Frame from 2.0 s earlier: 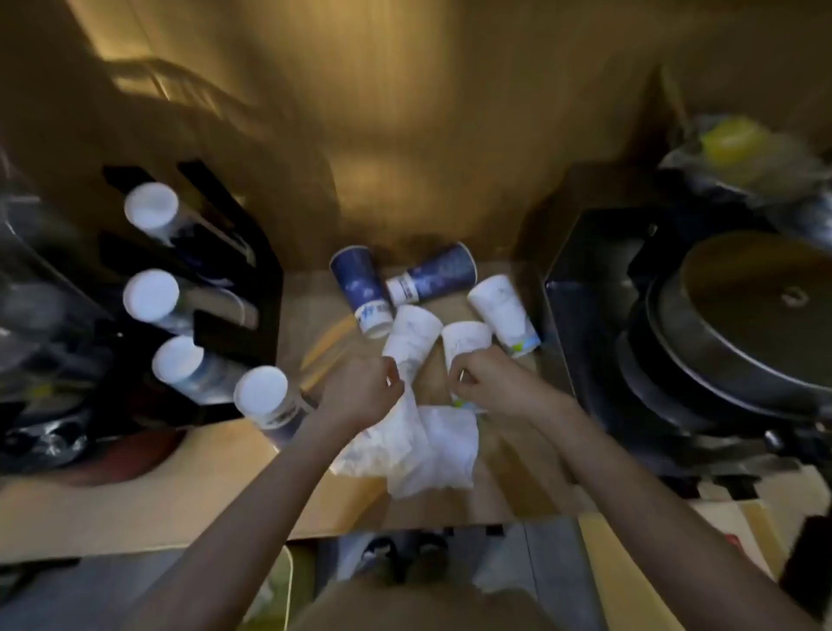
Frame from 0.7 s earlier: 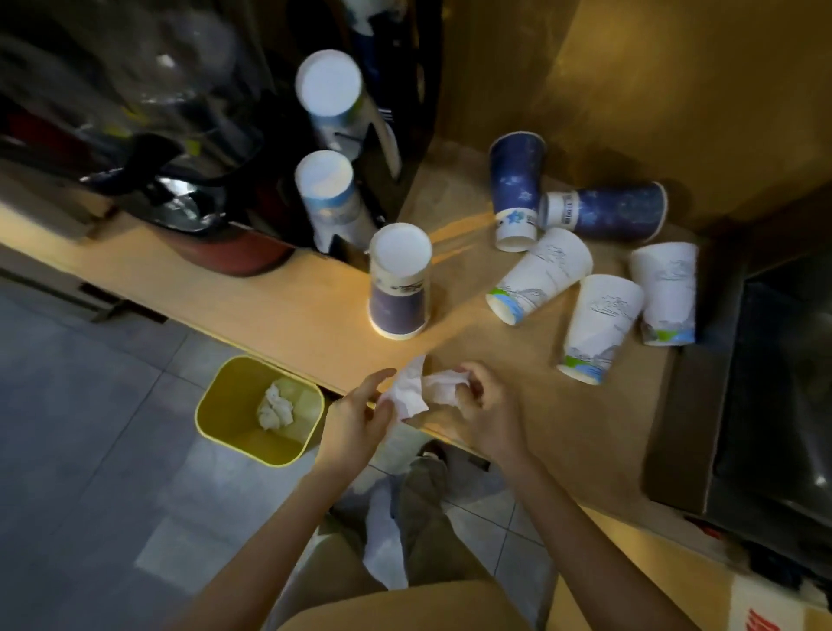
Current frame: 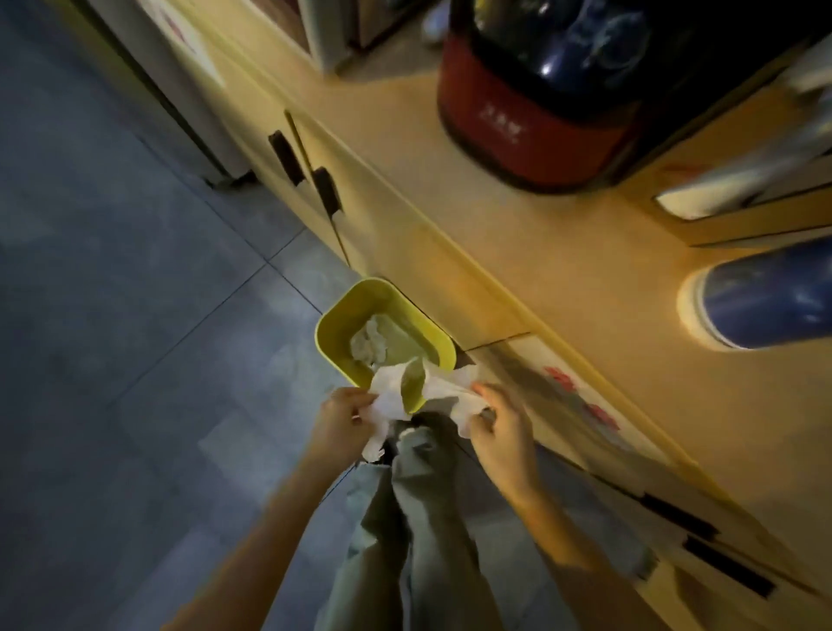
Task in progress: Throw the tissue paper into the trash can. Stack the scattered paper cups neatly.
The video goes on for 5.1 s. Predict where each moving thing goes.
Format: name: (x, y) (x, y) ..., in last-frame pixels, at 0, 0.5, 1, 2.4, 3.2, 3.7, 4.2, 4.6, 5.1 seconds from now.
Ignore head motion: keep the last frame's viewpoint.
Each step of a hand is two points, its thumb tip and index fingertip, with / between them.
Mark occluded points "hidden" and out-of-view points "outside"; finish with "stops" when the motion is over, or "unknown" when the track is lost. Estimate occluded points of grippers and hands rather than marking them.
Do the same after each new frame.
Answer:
large white tissue: (385, 401) (398, 370) (382, 351) (813, 476) hidden hidden hidden hidden hidden
small white tissue: (452, 393) (415, 376) (407, 358) hidden hidden hidden hidden hidden hidden
left hand: (367, 419)/(373, 398) (383, 365)/(385, 364) (396, 378)/(395, 371) outside outside outside outside outside outside
right hand: (474, 419)/(471, 392) (421, 365)/(418, 362) (415, 357)/(418, 352) outside outside outside outside outside outside

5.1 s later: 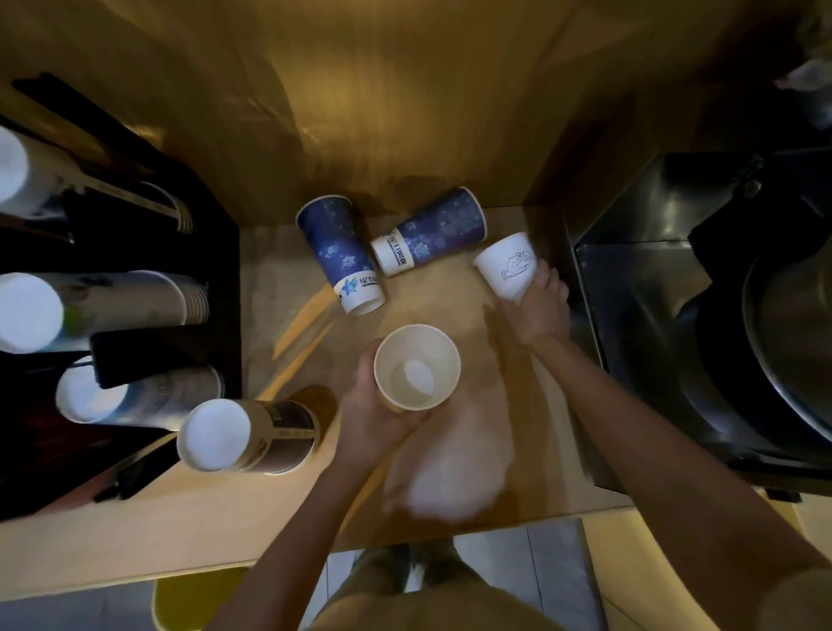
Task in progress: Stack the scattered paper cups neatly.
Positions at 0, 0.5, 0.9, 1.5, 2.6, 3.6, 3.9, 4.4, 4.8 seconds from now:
white printed paper cup: (415, 384) (415, 380) (399, 387) (496, 334) hidden (513, 336) stops
white printed paper cup: (512, 272) (484, 267) (419, 356) (506, 316) hidden (536, 317) stops
blue snowflake paper cup: (339, 254) (339, 254) (339, 254) (339, 254) (340, 256) (389, 276) (411, 333) (395, 374) (404, 373)
blue snowflake paper cup: (430, 232) (430, 232) (430, 232) (430, 232) (427, 229) (497, 159) (496, 202) (419, 341) (411, 345)
left hand: (443, 405)/(395, 339) (443, 408)/(393, 344) (442, 405)/(390, 342) (526, 366)/(489, 281) (346, 224)/(329, 236) (419, 309)/(353, 261) (441, 381)/(384, 316) (422, 401)/(372, 340) (422, 401)/(375, 347)
right hand: (499, 299)/(543, 260) (454, 316)/(491, 262) (405, 409)/(459, 312) (540, 316)/(536, 287) (432, 201)/(438, 234) (462, 173)/(530, 118) (470, 265)/(604, 134) (405, 406)/(453, 303) (408, 413)/(441, 329)

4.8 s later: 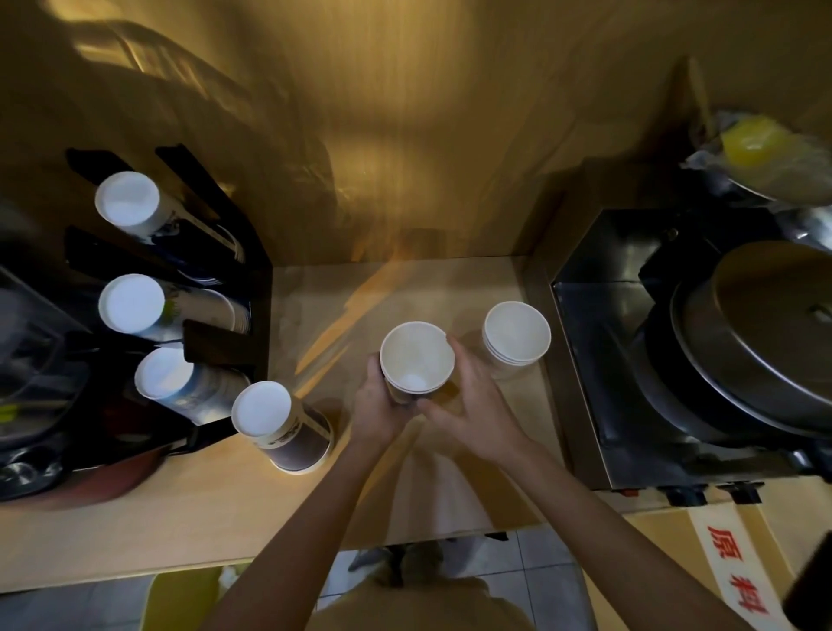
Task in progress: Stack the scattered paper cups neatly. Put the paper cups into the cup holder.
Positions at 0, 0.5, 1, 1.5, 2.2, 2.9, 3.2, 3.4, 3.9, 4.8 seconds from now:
stack of blue paper cups: (283, 427) (283, 427) (283, 429) (302, 416) (379, 271) (399, 241) (407, 318) (416, 343) (456, 405) (454, 410)
white printed paper cup: hidden hidden hidden hidden (299, 285) (397, 141) (424, 209) (431, 232) (563, 233) (513, 318)
left hand: (427, 401)/(387, 357) (360, 391)/(357, 352) (254, 502)/(246, 470) (293, 469)/(272, 447) (251, 295)/(227, 235) (437, 230)/(361, 132) (463, 288)/(416, 208) (473, 304)/(436, 237) (496, 355)/(477, 322) (501, 360)/(472, 327)
right hand: (417, 401)/(443, 337) (411, 341)/(413, 322) (264, 445)/(234, 377) (270, 425)/(247, 364) (427, 243)/(415, 250) (448, 231)/(430, 240) (427, 209)/(434, 174) (425, 235)/(442, 202) (608, 173)/(642, 149) (522, 296)/(527, 285)

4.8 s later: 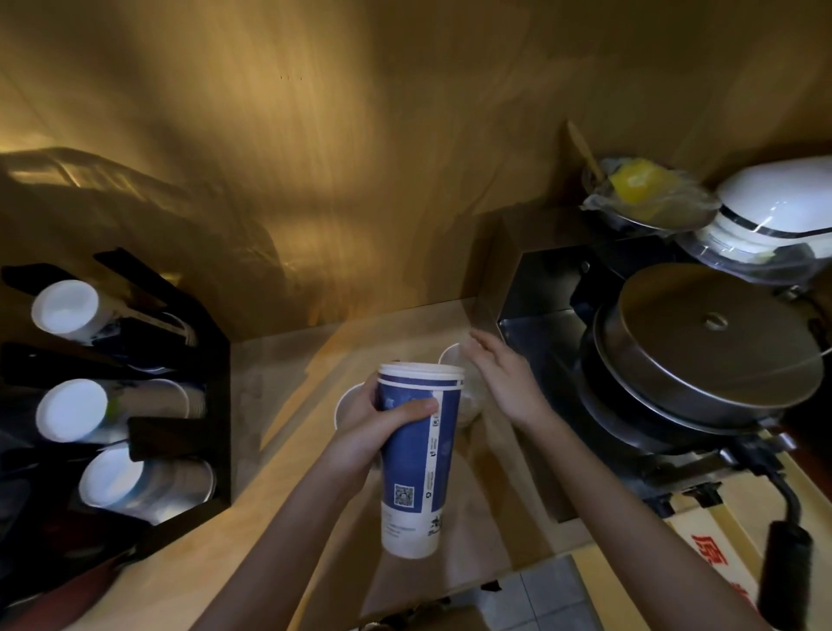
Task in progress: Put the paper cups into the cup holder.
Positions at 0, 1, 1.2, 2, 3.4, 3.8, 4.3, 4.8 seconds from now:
stack of blue paper cups: (417, 462) (452, 468) (447, 478) (400, 477) (354, 368) (362, 378) (368, 411) (374, 397)
white printed paper cup: (421, 370) (461, 353) (482, 327) (461, 367) hidden (470, 366) stops
left hand: (443, 409)/(418, 379) (475, 410)/(463, 379) (459, 417)/(455, 392) (406, 419)/(395, 391) (388, 385)/(312, 280) (394, 412)/(350, 335) (391, 456)/(351, 387) (388, 439)/(351, 365)
right hand: (460, 342)/(467, 330) (454, 343)/(449, 318) (499, 287)/(503, 259) (441, 368)/(477, 323) (328, 363)/(360, 262) (339, 406)/(365, 320) (351, 442)/(374, 361) (392, 345)/(380, 375)

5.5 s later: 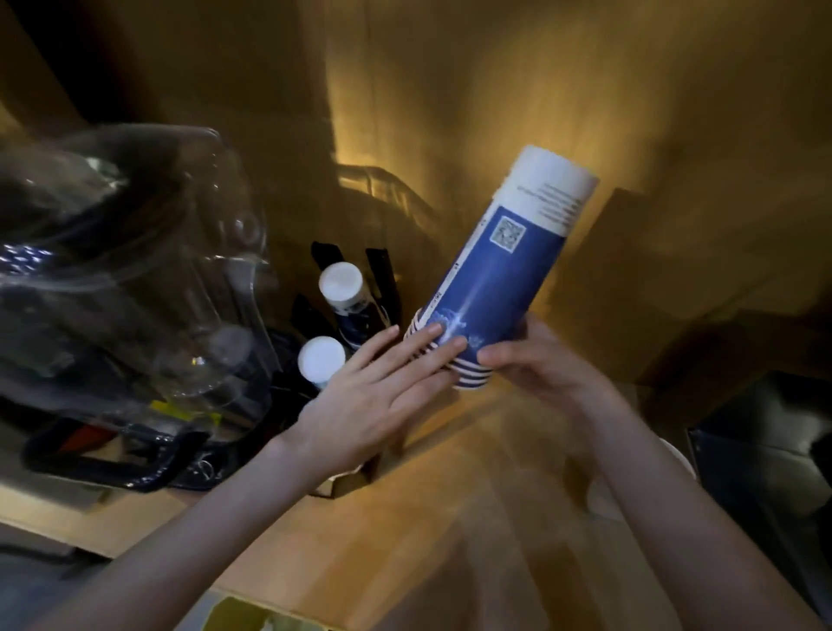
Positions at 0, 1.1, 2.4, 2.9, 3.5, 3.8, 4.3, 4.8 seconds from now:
white printed paper cup: (607, 494) (607, 494) (607, 494) (624, 493) (566, 391) (514, 346) (411, 339) (334, 413)
blue snowflake paper cup: (507, 267) (346, 275) (350, 293) stops
white printed paper cup: (673, 463) (673, 463) (673, 463) (648, 468) (584, 441) hidden hidden hidden
left hand: (422, 386)/(455, 361) (357, 286)/(325, 240) (559, 454)/(577, 412) (614, 492)/(615, 477) (563, 385)/(582, 414) (534, 407)/(498, 353) (395, 416)/(361, 321) (261, 449)/(285, 395)
right hand: (475, 371)/(447, 313) (329, 307)/(363, 255) (664, 454)/(671, 441) (665, 489)/(666, 484) (621, 434)/(614, 404) (561, 375)/(544, 361) (372, 411)/(385, 349) (279, 471)/(312, 404)

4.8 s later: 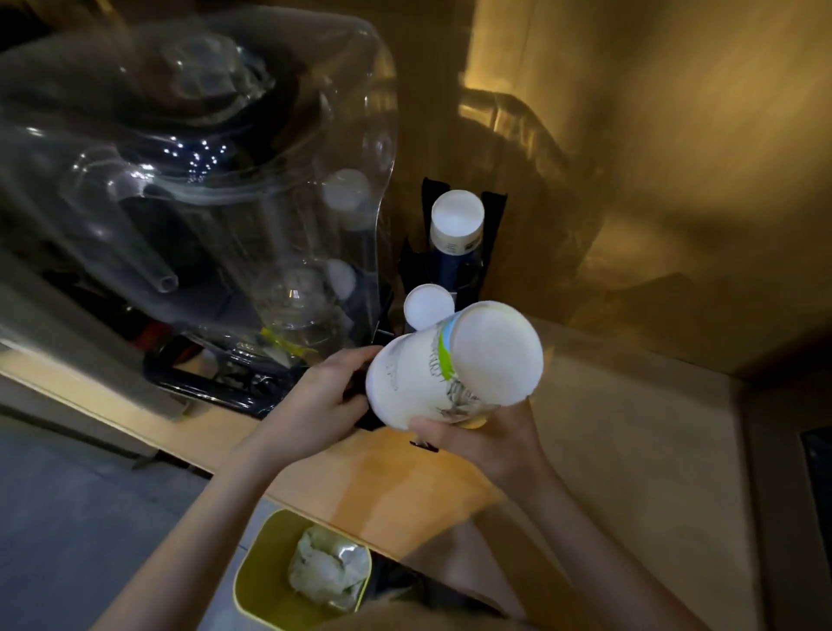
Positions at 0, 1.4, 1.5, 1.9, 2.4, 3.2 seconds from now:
white printed paper cup: (449, 368) (482, 391) (477, 389) (475, 376) (419, 411) (420, 393)
left hand: (376, 394)/(400, 343) (391, 383)/(401, 382) (377, 381)/(399, 372) (366, 365)/(390, 306) (424, 451)/(427, 371) (434, 411)/(418, 372)
right hand: (415, 423)/(437, 356) (427, 447)/(446, 394) (418, 442)/(452, 386) (405, 437)/(428, 384) (379, 430)/(421, 354) (436, 404)/(422, 385)

